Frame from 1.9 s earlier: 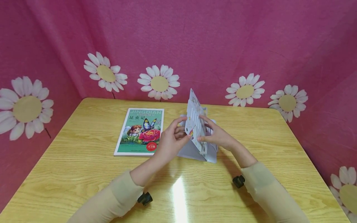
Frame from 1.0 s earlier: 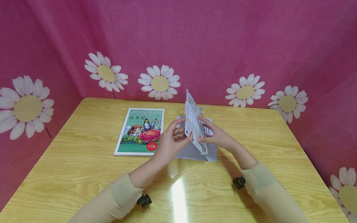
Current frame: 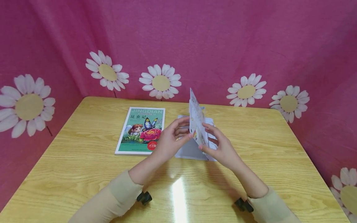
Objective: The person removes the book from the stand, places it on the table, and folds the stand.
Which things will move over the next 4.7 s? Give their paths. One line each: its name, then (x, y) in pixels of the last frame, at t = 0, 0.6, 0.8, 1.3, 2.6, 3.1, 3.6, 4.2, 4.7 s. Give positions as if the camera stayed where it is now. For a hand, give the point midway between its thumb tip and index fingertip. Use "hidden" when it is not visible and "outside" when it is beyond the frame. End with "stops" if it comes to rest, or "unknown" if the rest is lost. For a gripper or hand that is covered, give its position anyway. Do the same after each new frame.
lavender folding book stand: (197, 130) (203, 129) (205, 129) (207, 129) (210, 131) stops
left hand: (193, 125) (201, 123) (202, 123) (201, 124) (190, 129) (188, 131) stops
right hand: (202, 135) (204, 133) (206, 132) (210, 131) (225, 132) stops

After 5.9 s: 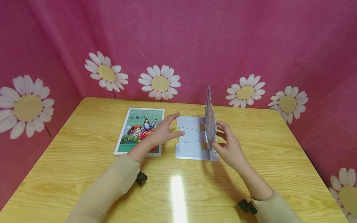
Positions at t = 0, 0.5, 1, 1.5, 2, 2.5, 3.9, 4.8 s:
lavender folding book stand: (206, 131) (198, 131) (194, 127) (192, 130) (191, 133) (190, 134) (193, 137) (196, 138)
left hand: (184, 122) (188, 119) (187, 124) (180, 127) (173, 132) (169, 135) (170, 143) (172, 146)
right hand: (213, 131) (201, 133) (192, 136) (196, 136) (205, 135) (208, 134) (213, 134) unknown

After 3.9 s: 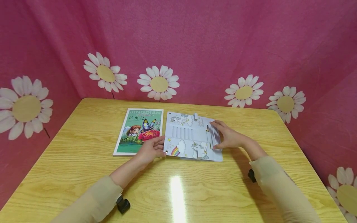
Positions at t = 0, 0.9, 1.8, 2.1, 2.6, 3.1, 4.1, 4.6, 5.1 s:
left hand: (169, 143) (171, 146) (191, 144) (199, 148) (204, 151) (203, 153) (194, 152) (182, 152) (182, 152)

